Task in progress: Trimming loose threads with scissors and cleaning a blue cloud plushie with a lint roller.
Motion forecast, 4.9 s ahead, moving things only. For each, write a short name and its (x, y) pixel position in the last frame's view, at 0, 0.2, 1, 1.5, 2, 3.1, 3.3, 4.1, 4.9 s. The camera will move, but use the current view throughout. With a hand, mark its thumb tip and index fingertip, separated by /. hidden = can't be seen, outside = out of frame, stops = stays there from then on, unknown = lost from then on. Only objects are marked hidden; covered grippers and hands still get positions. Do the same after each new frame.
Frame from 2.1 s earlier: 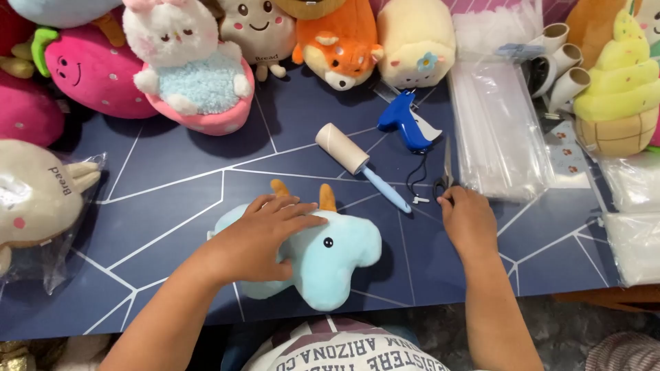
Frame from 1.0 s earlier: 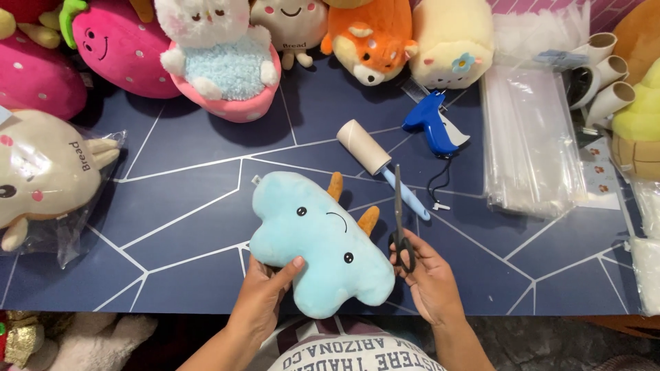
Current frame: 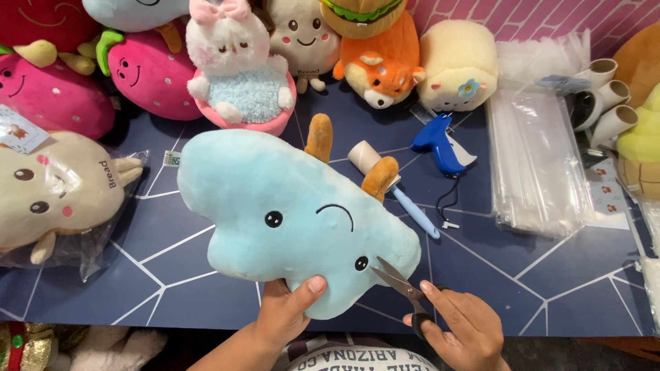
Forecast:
light blue cloud plushie: (299, 222) (304, 220) (316, 221) (325, 224) (327, 225) (335, 230) (335, 231) (338, 229) (333, 231)
black-handled scissors: (409, 292) (412, 292) (430, 292) (423, 295) (424, 295) (429, 295) (489, 283) (470, 278) (491, 281)
left hand: (319, 279)/(303, 229) (322, 280)/(308, 232) (315, 272)/(314, 230) (320, 273)/(323, 232) (321, 273)/(324, 228) (322, 268)/(325, 233) (321, 267)/(325, 231) (337, 269)/(336, 232) (331, 278)/(331, 238)
right hand: (413, 314)/(427, 285) (413, 315)/(429, 285) (435, 310)/(449, 285) (441, 320)/(445, 290) (447, 316)/(445, 293) (456, 309)/(450, 291) (482, 289)/(492, 270) (434, 316)/(439, 284) (457, 309)/(462, 280)

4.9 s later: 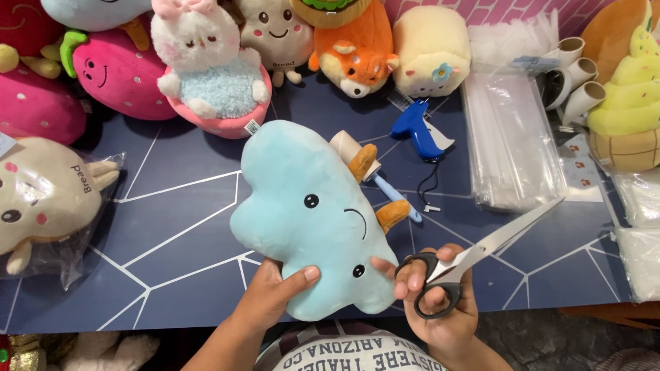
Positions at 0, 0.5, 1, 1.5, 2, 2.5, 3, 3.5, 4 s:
light blue cloud plushie: (315, 223) (308, 221) (310, 225) (309, 221) (309, 219) (302, 217) (309, 220) stops
black-handled scissors: (466, 260) (475, 253) (481, 244) (473, 271) (484, 283) (412, 275) (399, 268) (400, 268) (406, 272)
left hand: (314, 269)/(314, 230) (313, 274)/(305, 233) (313, 281)/(306, 236) (324, 278)/(317, 233) (307, 266)/(307, 225) (298, 261)/(296, 222) (305, 266)/(302, 227) stops
right hand: (436, 289)/(439, 261) (444, 271)/(453, 248) (454, 262)/(464, 238) (439, 298)/(446, 267) (443, 293)/(462, 262) (418, 284)/(423, 260) (421, 277)/(414, 256) (427, 272)/(415, 258) (422, 283)/(418, 258)

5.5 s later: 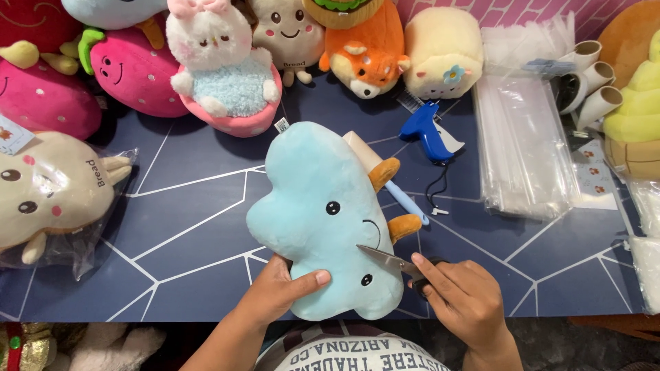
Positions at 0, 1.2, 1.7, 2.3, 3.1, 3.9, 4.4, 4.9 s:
light blue cloud plushie: (327, 223) (342, 223) (338, 225) (340, 225) (357, 240) (307, 205) (294, 200) (313, 217)
black-handled scissors: (403, 266) (471, 264) (452, 258) (474, 229) (381, 236) (430, 291) (454, 280) (483, 239)
left hand: (324, 273)/(322, 235) (349, 266)/(342, 235) (344, 268)/(341, 237) (348, 269)/(337, 234) (363, 293)/(349, 265) (291, 240)/(287, 211) (307, 240)/(287, 213) (324, 260)/(308, 226)
right hand: (431, 272)/(422, 258) (449, 294)/(451, 262) (434, 288)/(431, 257) (455, 247)/(459, 222) (379, 272)/(363, 242) (420, 289)/(429, 275) (424, 305)/(424, 271) (460, 254)/(469, 225)

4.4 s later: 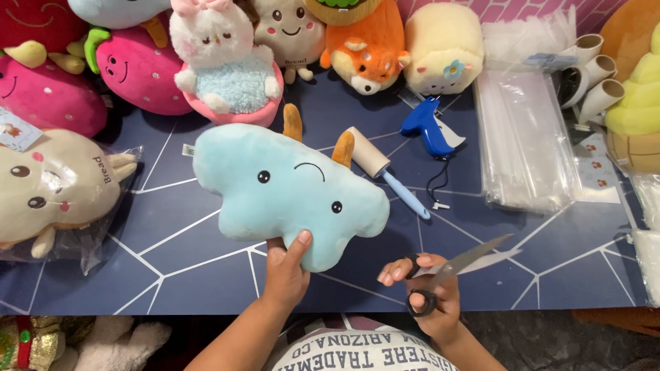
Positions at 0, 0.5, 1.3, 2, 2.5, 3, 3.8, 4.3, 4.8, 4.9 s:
light blue cloud plushie: (292, 194) (311, 211) (326, 210) (330, 210) (332, 206) (332, 225) (337, 252) (340, 252) (335, 255) (340, 255)
black-handled scissors: (448, 269) (477, 228) (429, 259) (425, 214) (467, 214) (465, 244) (451, 209) (464, 197) (418, 200) (451, 182)
left hand: (304, 233)/(285, 207) (321, 252)/(306, 219) (357, 273)/(339, 230) (353, 274)/(325, 225) (323, 270)/(306, 212) (282, 248)/(289, 217) (295, 264)/(303, 232) (298, 266)/(305, 229) stops
right hand: (418, 294)/(419, 260) (454, 243)/(462, 215) (411, 296)/(400, 256) (410, 244)/(405, 211) (453, 236)/(449, 210) (450, 282)/(433, 246) (447, 228)/(434, 206) (454, 211)/(448, 193) (422, 223)/(400, 198) (443, 201)/(432, 179)

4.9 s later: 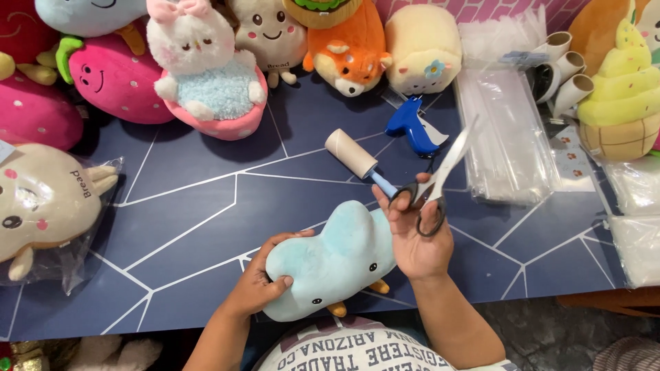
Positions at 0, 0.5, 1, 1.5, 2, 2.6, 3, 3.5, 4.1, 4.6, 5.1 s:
light blue cloud plushie: (332, 260) (325, 255) (318, 246) (316, 241) (313, 239) (303, 233) (299, 220) (320, 186) (300, 196) (302, 210) (306, 211)
black-handled scissors: (437, 182) (435, 208) (367, 238) (419, 218) (478, 236) (463, 213) (469, 217) stops
lint roller with light blue handle: (365, 165) (365, 165) (365, 165) (365, 165) (365, 165) (365, 165) (364, 158) (343, 204) (328, 157) (350, 180) (356, 184)
left hand: (293, 277)/(300, 237) (284, 263)/(288, 228) (292, 259)/(280, 218) (264, 236)/(271, 220) (259, 243)/(270, 215) (249, 235)/(259, 214) (251, 227)/(253, 211) (280, 186)/(277, 176) (256, 178)/(260, 165) (267, 199)/(284, 172) (273, 213)/(285, 191)
right hand: (431, 201)/(418, 180) (421, 237)/(414, 209) (366, 268)/(348, 243) (403, 248)/(399, 221) (476, 262)/(489, 242) (475, 226)/(473, 218) (400, 193)/(385, 168) (375, 189)/(389, 191) (377, 149)/(387, 174) (393, 160)/(403, 183) (398, 167)/(396, 178)

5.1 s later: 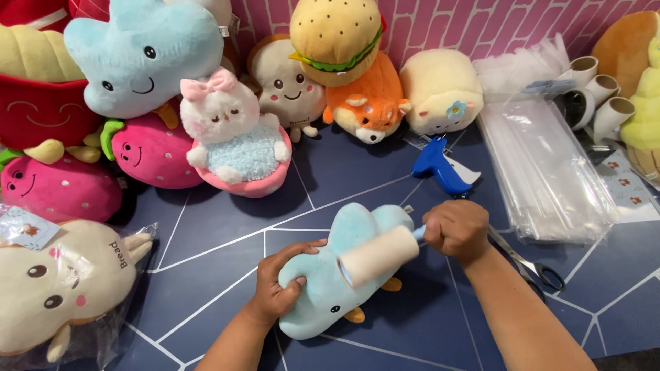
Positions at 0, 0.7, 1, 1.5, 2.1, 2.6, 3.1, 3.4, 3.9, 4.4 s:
light blue cloud plushie: (338, 272) (334, 257) (334, 259) (339, 258) (328, 247) (331, 247) (320, 235) (308, 227) (321, 240) (330, 245)
lint roller with light blue handle: (394, 250) (381, 259) (371, 253) (352, 276) (351, 255) (336, 306) (372, 266) (383, 222) (393, 195) (394, 182)
left hand: (304, 277)/(315, 251) (290, 252)/(300, 229) (280, 243)/(305, 230) (272, 247)/(309, 238) (264, 226)/(292, 224) (262, 225)/(291, 225) (255, 221)/(279, 222) (247, 222)/(267, 225) (256, 232)/(286, 236) (265, 245)/(294, 246)
right hand: (433, 217)/(431, 227) (403, 220)/(423, 240) (400, 221)/(419, 243) (385, 241)/(401, 256) (384, 235)/(401, 248) (362, 272)/(381, 271) (393, 227)/(412, 239) (414, 202)/(423, 227) (425, 189)/(433, 219) (427, 185)/(430, 216)

